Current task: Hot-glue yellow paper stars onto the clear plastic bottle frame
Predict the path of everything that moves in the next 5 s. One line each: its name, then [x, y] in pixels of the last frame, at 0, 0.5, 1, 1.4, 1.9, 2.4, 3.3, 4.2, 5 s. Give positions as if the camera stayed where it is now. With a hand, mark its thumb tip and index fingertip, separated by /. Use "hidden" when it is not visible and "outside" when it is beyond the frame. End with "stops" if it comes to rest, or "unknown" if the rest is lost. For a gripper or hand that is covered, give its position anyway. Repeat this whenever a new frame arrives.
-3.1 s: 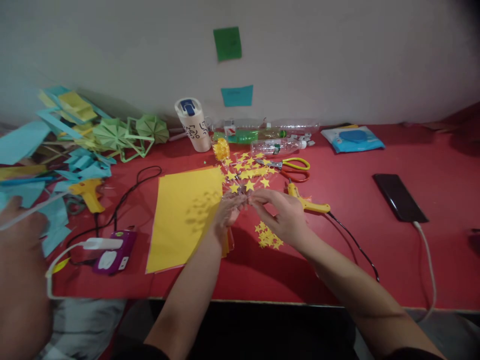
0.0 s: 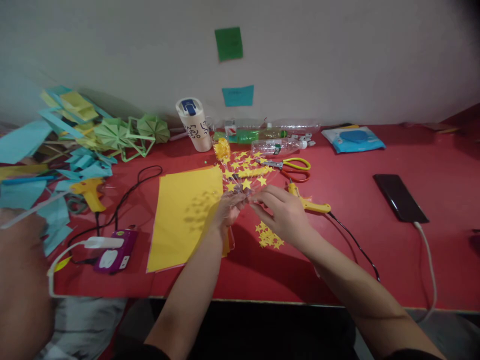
right hand: [254, 201]/[250, 203] [254, 202]/[250, 206] [267, 200]/[257, 200] [254, 208]/[253, 213] [258, 202]/[251, 205] [253, 203]/[246, 203] [255, 202]/[245, 203] [254, 204]/[243, 205] [257, 202]/[250, 207]

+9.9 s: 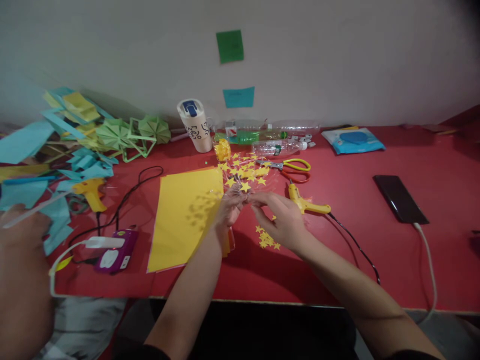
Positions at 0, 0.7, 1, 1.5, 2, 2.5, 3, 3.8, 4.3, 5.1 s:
right hand: [256, 206]/[247, 202] [259, 205]/[248, 202] [254, 203]/[248, 207] [267, 203]/[251, 199] [258, 205]/[252, 210] [261, 199]/[254, 201] [255, 203]/[251, 203] stops

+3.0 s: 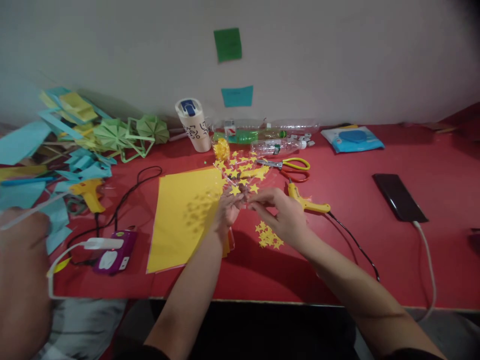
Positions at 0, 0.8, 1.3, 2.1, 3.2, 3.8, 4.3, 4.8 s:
right hand: [255, 203]/[251, 203] [257, 202]/[245, 200] [255, 204]/[243, 202] [255, 206]/[243, 202] [254, 203]/[248, 200] [255, 203]/[246, 201] [267, 205]/[256, 200] [283, 167]/[280, 166]

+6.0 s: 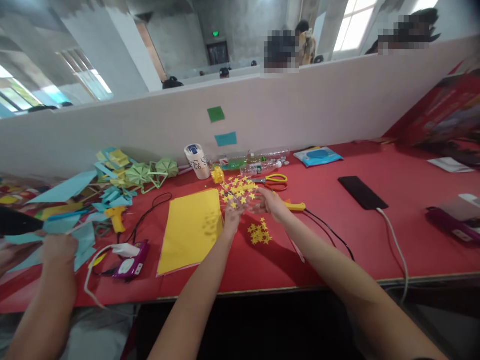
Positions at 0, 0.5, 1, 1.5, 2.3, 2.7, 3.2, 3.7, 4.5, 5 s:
yellow hot glue gun: [289, 206] [289, 206] [289, 206] [282, 206] [285, 194] [292, 195] [292, 198] [290, 199] [283, 210] [274, 217]
right hand: [257, 188]/[251, 191] [256, 191]/[250, 195] [262, 188]/[258, 191] [294, 211]/[285, 204] [284, 205]/[284, 198] [286, 204]/[286, 200] [284, 207]/[283, 204] [285, 207]/[284, 205] [272, 221]/[273, 216] [267, 223]/[269, 221]

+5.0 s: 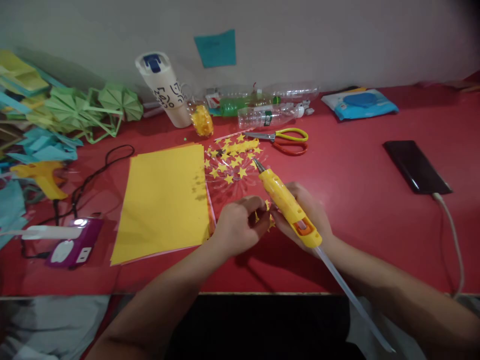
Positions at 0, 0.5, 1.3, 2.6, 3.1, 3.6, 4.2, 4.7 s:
clear plastic bottle frame with yellow stars: [234, 165] [234, 165] [246, 160] [252, 158] stops
yellow hot glue gun: [289, 207] [302, 194] [322, 173] [298, 207] [325, 199] [302, 211] stops
small yellow paper star: [267, 205] [275, 199] [287, 189] [271, 204] [244, 190] stops
left hand: [265, 216]/[261, 222] [182, 152]/[185, 154] [223, 153]/[230, 153] [272, 210]/[267, 219] [241, 195]/[246, 202] stops

